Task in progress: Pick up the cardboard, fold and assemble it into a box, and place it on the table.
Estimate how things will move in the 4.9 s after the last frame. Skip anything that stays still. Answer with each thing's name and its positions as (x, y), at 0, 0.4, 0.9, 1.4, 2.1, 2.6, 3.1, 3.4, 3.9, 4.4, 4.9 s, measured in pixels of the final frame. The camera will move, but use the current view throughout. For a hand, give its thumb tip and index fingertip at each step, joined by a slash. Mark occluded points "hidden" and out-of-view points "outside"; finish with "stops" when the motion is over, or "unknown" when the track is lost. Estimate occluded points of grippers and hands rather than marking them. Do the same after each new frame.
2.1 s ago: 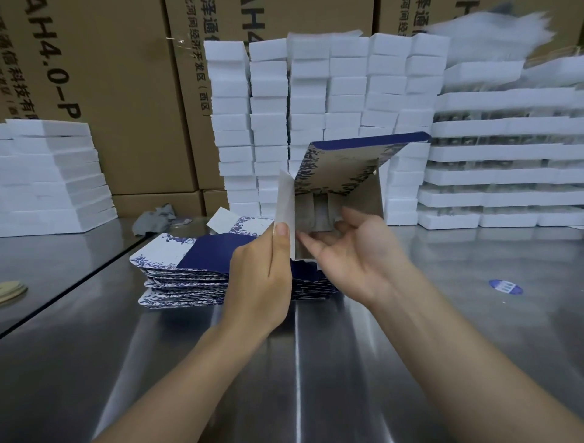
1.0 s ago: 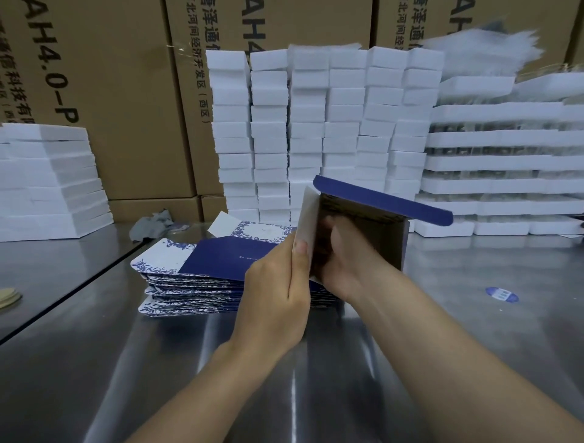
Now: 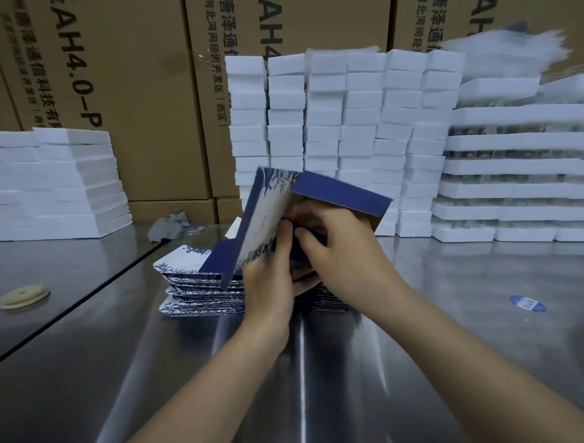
blue and white floral box: (315, 215) (292, 202) (326, 218) (345, 212) (343, 212) (334, 208) (326, 215) (307, 217) (343, 226) (344, 207) (344, 207)
left hand: (285, 222)/(298, 226) (271, 217)/(289, 236) (296, 224)/(310, 240) (320, 243)/(338, 253) (325, 245)/(350, 278) (319, 241)/(352, 265) (324, 243)/(358, 259) (318, 250)/(349, 260) (333, 264)/(361, 282) (320, 237)/(338, 251) (305, 214)/(301, 188)
right hand: (300, 227)/(284, 219) (309, 258)/(318, 261) (328, 248)/(313, 268) (354, 244)/(340, 266) (332, 255)/(334, 275) (344, 253)/(355, 275) (353, 256)/(359, 281) (345, 234)/(351, 280) (399, 197)/(398, 175) (367, 220)/(381, 197) (349, 227)/(348, 248)

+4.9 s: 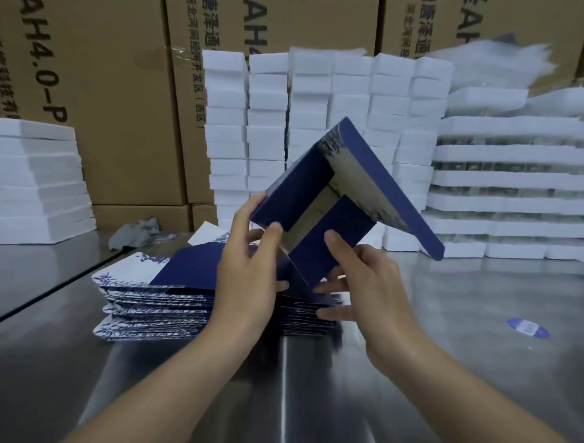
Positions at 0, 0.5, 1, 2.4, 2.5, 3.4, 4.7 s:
blue and white floral box: (321, 210) (349, 209) (356, 212) (328, 219) (330, 221) (327, 222) (307, 221)
left hand: (274, 217)/(269, 185) (309, 237)/(300, 270) (312, 253)/(314, 283) (311, 265)/(311, 294) (313, 265)/(312, 295) (311, 261)/(310, 300) (314, 260)/(309, 295)
right hand: (327, 235)/(326, 260) (338, 240)/(327, 275) (309, 263)/(316, 289) (323, 265)/(326, 294) (325, 265)/(326, 290) (324, 268)/(323, 289) (335, 261)/(336, 287)

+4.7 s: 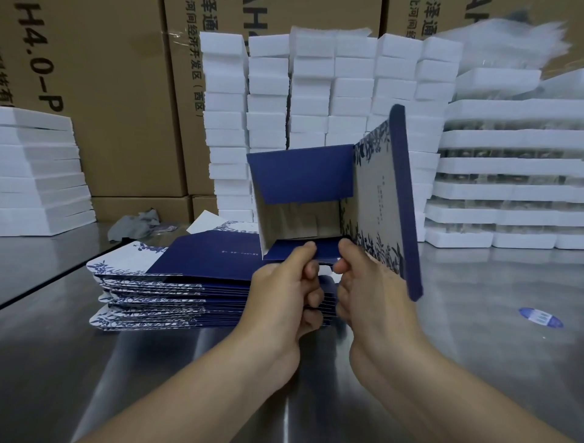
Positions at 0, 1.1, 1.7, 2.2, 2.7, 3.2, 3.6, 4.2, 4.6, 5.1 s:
blue and white floral box: (310, 203) (325, 183) (321, 216) (313, 241) (312, 247) (310, 245) (312, 247) (305, 251) (306, 250) (314, 208)
left hand: (318, 244)/(312, 280) (261, 191)/(273, 217) (302, 215)/(299, 160) (301, 225)/(302, 198) (312, 226)/(313, 217) (295, 229)/(300, 214) (292, 230)/(298, 218) (282, 226)/(286, 218) (279, 223)/(286, 215) (279, 211)/(274, 196)
right hand: (340, 245)/(340, 272) (335, 234)/(344, 192) (339, 214)/(363, 154) (335, 229)/(335, 203) (324, 228)/(321, 223) (333, 232)/(333, 222) (336, 234)/(340, 225) (350, 231)/(348, 228) (356, 230)/(355, 229) (364, 202)/(380, 189)

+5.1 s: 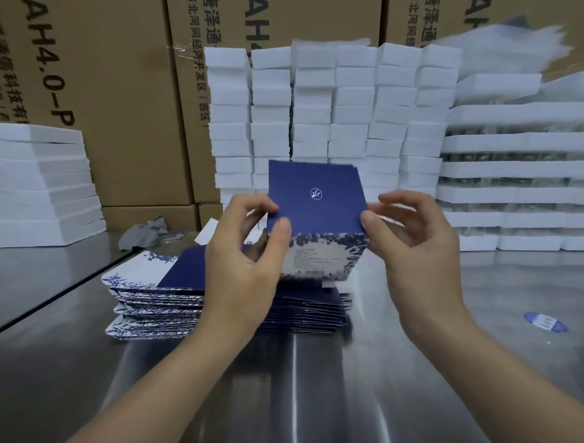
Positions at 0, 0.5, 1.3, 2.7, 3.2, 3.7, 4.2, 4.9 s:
blue and white floral box: (318, 221) (309, 247) (307, 241) (311, 243) (310, 244) (296, 237) (339, 224) (401, 278)
left hand: (284, 225)/(279, 211) (290, 236)/(294, 209) (321, 241)/(323, 240) (296, 233)/(299, 233) (296, 228)/(268, 180) (263, 204)/(249, 172) (289, 188)/(297, 170) (393, 286)/(375, 229)
right hand: (365, 214)/(381, 202) (332, 263)/(335, 211) (328, 242)/(322, 241) (345, 241)/(343, 242) (346, 230)/(361, 202) (354, 235)/(356, 182) (401, 207)/(376, 174) (438, 249)/(425, 227)

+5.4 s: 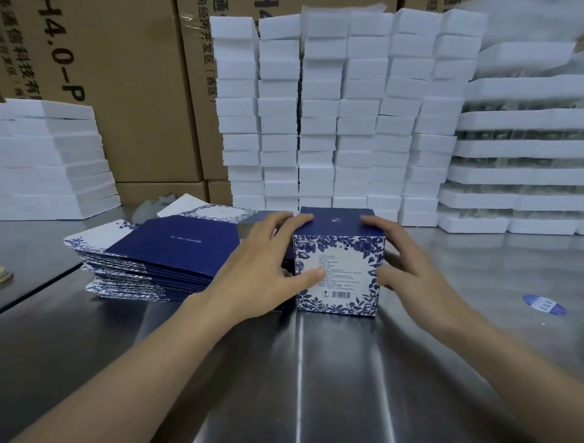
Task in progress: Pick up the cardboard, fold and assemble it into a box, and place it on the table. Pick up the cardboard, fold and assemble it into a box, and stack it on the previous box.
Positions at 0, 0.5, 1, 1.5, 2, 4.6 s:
blue and white floral box: (338, 262) (351, 272) (345, 269) (364, 277) (367, 281) (438, 208)
blue and white floral box: (187, 239) (187, 239) (187, 239) (187, 239) (187, 239) (201, 194)
left hand: (326, 270)/(312, 212) (337, 249)/(340, 236) (325, 245)/(331, 241) (328, 248)/(337, 227) (342, 247)/(353, 243) unknown
right hand: (370, 269)/(360, 219) (366, 251)/(368, 241) (380, 242)/(382, 245) (406, 238)/(393, 233) (404, 244)/(391, 231) (295, 178)/(297, 191)

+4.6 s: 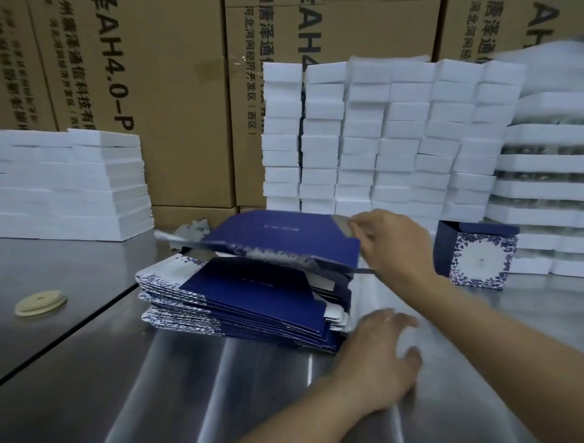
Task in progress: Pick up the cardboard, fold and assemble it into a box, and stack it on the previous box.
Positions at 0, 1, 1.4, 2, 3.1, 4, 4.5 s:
blue and white floral box: (278, 237) (422, 267) (445, 279) (452, 290) (479, 278) (428, 295) (436, 297)
right hand: (354, 219)/(352, 230) (453, 324)/(437, 307) (476, 263)/(431, 276) (465, 281)/(423, 286) (511, 288)/(465, 274) (441, 311)/(417, 281) (473, 322)/(449, 269)

